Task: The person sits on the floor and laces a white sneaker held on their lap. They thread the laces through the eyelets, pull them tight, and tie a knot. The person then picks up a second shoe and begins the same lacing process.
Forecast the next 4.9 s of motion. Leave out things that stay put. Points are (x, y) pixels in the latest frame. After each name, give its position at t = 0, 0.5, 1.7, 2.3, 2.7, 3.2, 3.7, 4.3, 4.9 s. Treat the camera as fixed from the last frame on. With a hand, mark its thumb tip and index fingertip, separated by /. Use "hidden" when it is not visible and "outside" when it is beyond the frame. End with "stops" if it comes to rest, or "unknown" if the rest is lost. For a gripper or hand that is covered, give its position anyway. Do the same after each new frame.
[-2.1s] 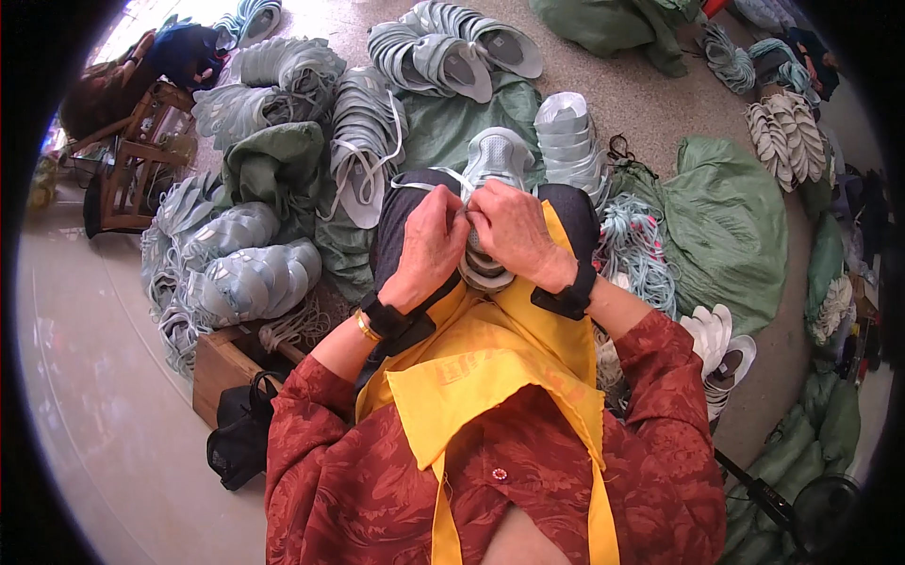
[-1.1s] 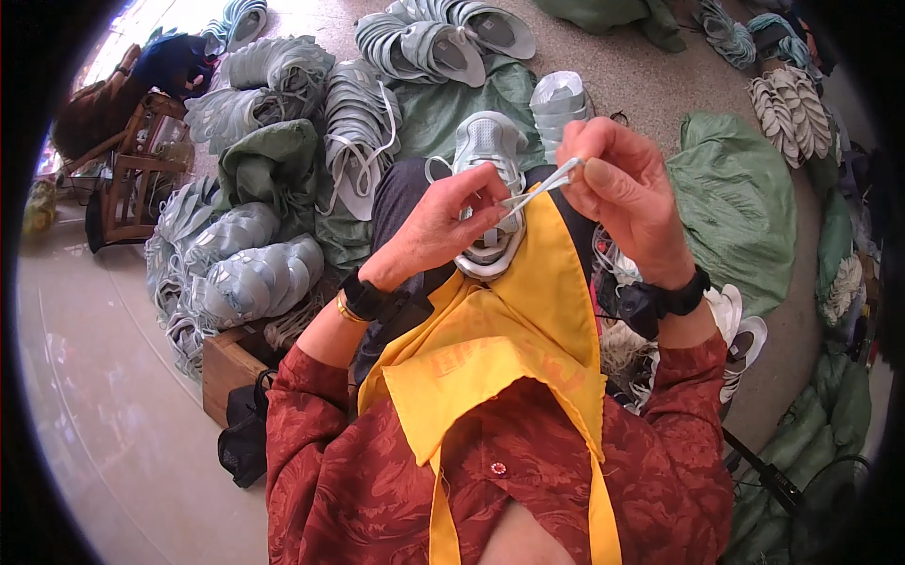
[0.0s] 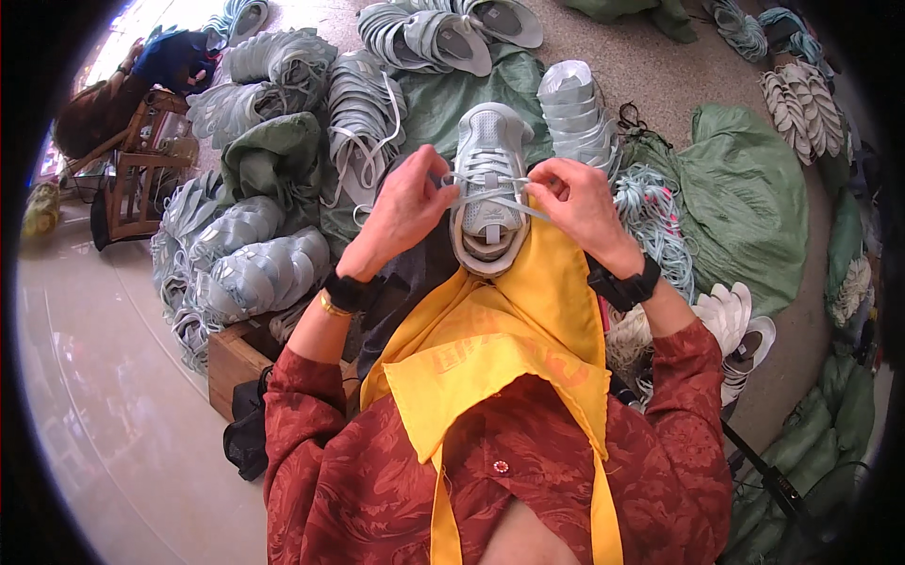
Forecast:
left hand: (453, 187)/(444, 174) (455, 192)/(450, 186) (437, 218)/(427, 210) (401, 217)/(394, 213) (378, 227)/(373, 223) (332, 246)/(331, 242) (301, 252)/(299, 249) (320, 225)/(315, 225) (430, 215)/(424, 220)
right hand: (532, 186)/(538, 175) (526, 178)/(528, 184) (551, 218)/(552, 202) (582, 231)/(581, 219) (609, 220)/(606, 209) (635, 241)/(631, 232) (645, 243)/(643, 236) (613, 235)/(613, 242) (544, 204)/(543, 203)

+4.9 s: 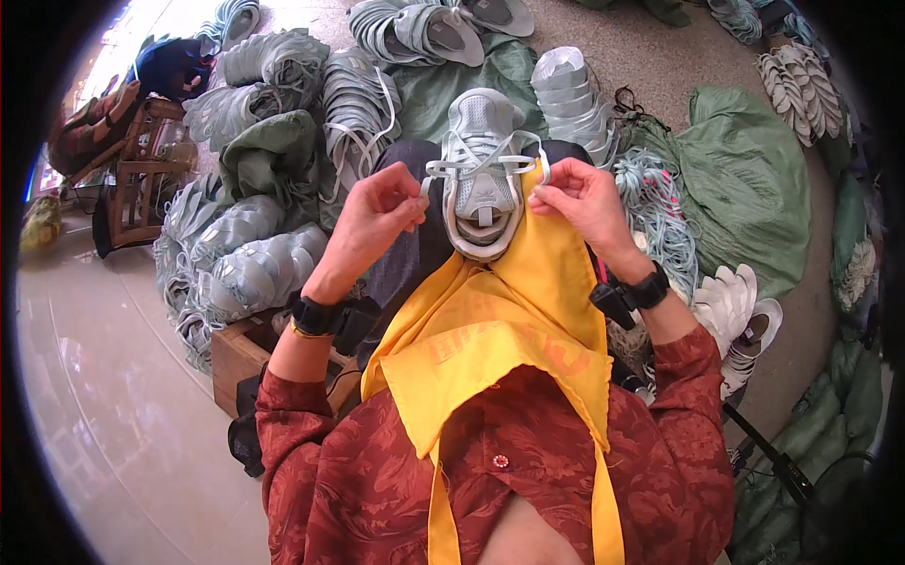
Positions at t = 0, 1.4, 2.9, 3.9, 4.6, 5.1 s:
left hand: (424, 200)/(418, 205) (436, 180)/(430, 183) (452, 180)/(439, 179) (446, 191)/(431, 180) (453, 185)/(428, 172) (439, 178)/(423, 171)
right hand: (539, 186)/(538, 184) (538, 196)/(550, 195) (530, 187)/(527, 182) (477, 200)/(482, 199) (536, 197)/(535, 192) (534, 146)/(538, 140)

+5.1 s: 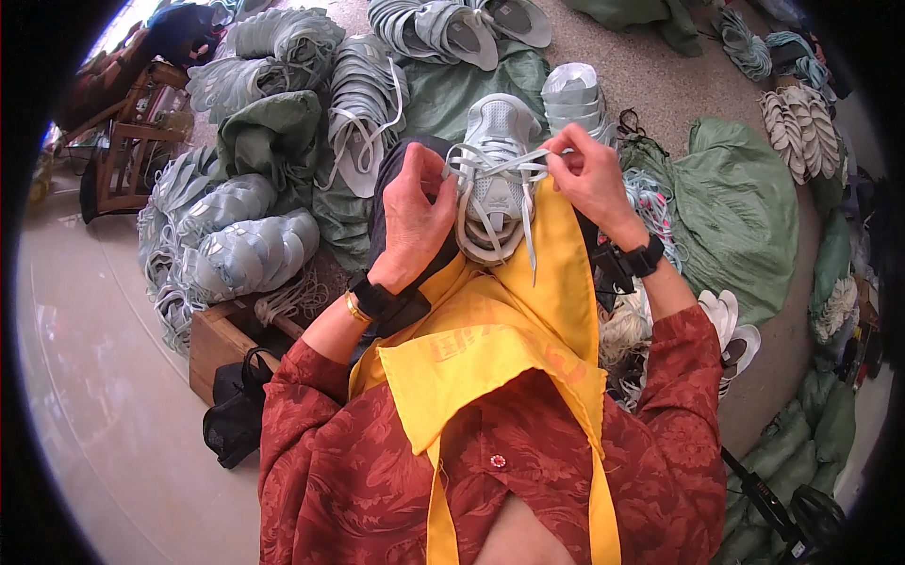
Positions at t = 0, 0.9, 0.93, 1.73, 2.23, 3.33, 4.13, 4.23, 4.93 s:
pale grey mesh sneaker upper: (496, 177) (495, 179) (495, 179) (495, 179) (493, 176) (424, 157) outside outside (504, 174)
pale grey flat shoelace: (499, 167) (494, 179) (495, 180) (491, 176) (486, 167) (379, 136) hidden hidden (476, 160)
pale grey mesh sneaker upper: hidden hidden hidden hidden hidden (491, 187) (556, 242) (626, 212) (705, 156)
left hand: (452, 178)/(437, 168) (440, 182)/(430, 172) (440, 182)/(430, 172) (438, 193)/(426, 182) (486, 266)/(491, 233) (405, 214)/(398, 183) (212, 1)/outside (227, 12)/outside (491, 255)/(501, 233)
right hand: (548, 159)/(553, 153) (562, 202)/(568, 194) (561, 200)/(568, 193) (533, 205)/(547, 197) (526, 182)/(535, 176) (508, 242)/(506, 217) (641, 292)/(647, 250) (702, 243)/(693, 225) (747, 228)/(723, 208)

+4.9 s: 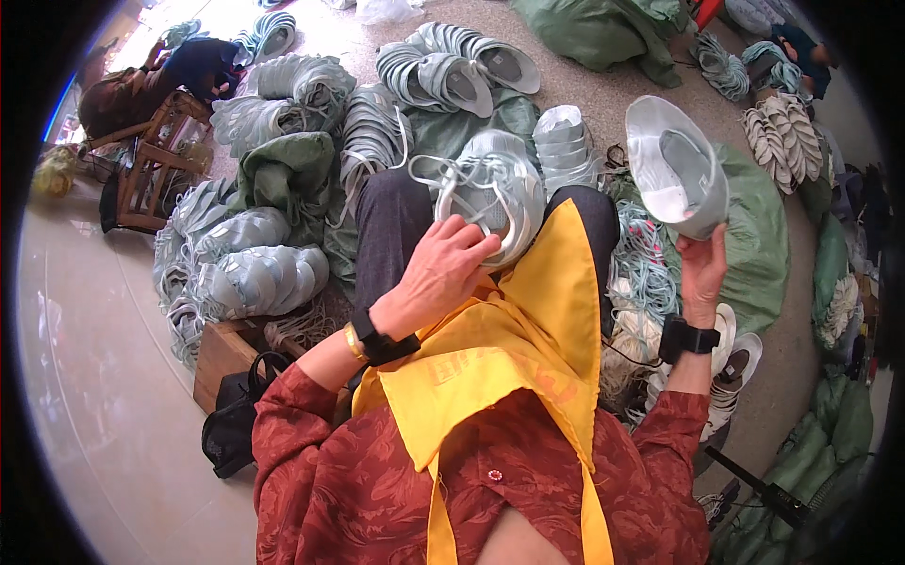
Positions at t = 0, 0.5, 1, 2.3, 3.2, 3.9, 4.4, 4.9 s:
pale grey mesh sneaker upper: (492, 195) (470, 180) (479, 165) (482, 161) hidden hidden hidden hidden
pale grey flat shoelace: (464, 177) (442, 184) (442, 184) hidden hidden hidden hidden hidden
pale grey mesh sneaker upper: (676, 167) (518, 199) (506, 210) (493, 212) (488, 205) stops
left hand: (484, 270)/(492, 248) (498, 261)/(515, 243) (459, 248)/(459, 238) (465, 244)/(464, 220) (485, 229)/(479, 188) (475, 232)/(473, 186) (470, 235)/(469, 199) (462, 242)/(453, 215)
right hand: (724, 226)/(700, 213) (542, 263)/(549, 240) (517, 281)/(524, 259) (503, 273)/(502, 266) (524, 224)/(520, 204) (514, 236)/(512, 214) (604, 247)/(601, 246) (622, 239)/(626, 232)

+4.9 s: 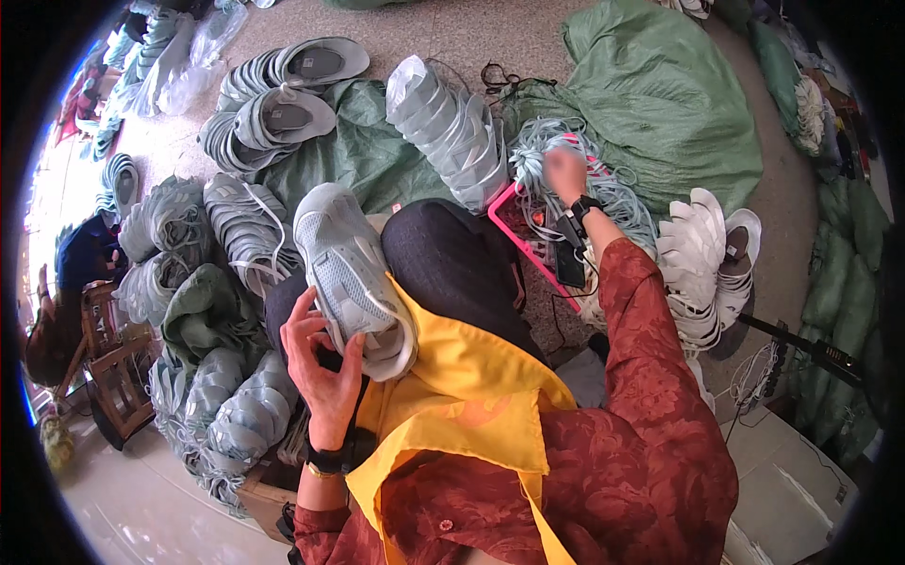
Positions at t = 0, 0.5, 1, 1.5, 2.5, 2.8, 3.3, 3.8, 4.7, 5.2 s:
pale grey flat shoelace: hidden (551, 162) (536, 192) (491, 281) (434, 308) (444, 279) (473, 256) (392, 348) (385, 277) (389, 277)
left hand: (355, 336)/(326, 323) (354, 333)/(322, 323) (353, 326)/(325, 311) (321, 333)/(312, 322) (305, 411)/(345, 386) (299, 393)/(336, 373) (328, 379)/(358, 380) (390, 360)/(387, 364) (344, 312)/(322, 316) (349, 314)/(329, 310)
right hand: (548, 164)/(549, 155) (545, 163)/(550, 162) (539, 181)/(545, 184) (368, 325)/(373, 309) (558, 220)/(555, 220) (594, 187)/(592, 188) (623, 160)/(621, 165) (407, 343)/(392, 334) (389, 285)/(401, 272) (389, 283)/(398, 273)

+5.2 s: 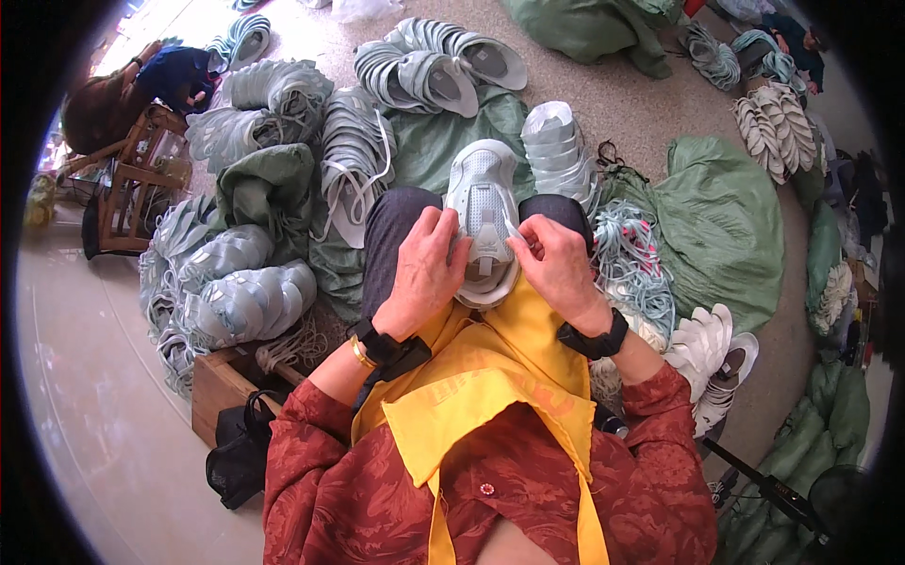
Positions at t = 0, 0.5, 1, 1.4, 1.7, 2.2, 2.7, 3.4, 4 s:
pale grey flat shoelace: (515, 233) (516, 244) (521, 200) (510, 200) (515, 203) (511, 198) (502, 196) (488, 196) (477, 196)
left hand: (464, 243)/(454, 229) (462, 252)/(456, 238) (474, 211)/(455, 205) (483, 201)/(459, 195) (483, 199)/(462, 195) (481, 200)/(455, 199) (479, 197)/(456, 197) (469, 200)/(460, 195) (469, 197)/(465, 191)
right hand: (512, 237)/(524, 234) (517, 250)/(527, 248) (526, 213)/(525, 218) (515, 203)/(517, 203) (511, 202)/(515, 201) (507, 194)/(509, 192) (493, 194)/(496, 195) (498, 193)/(504, 191) (484, 195)/(490, 186)

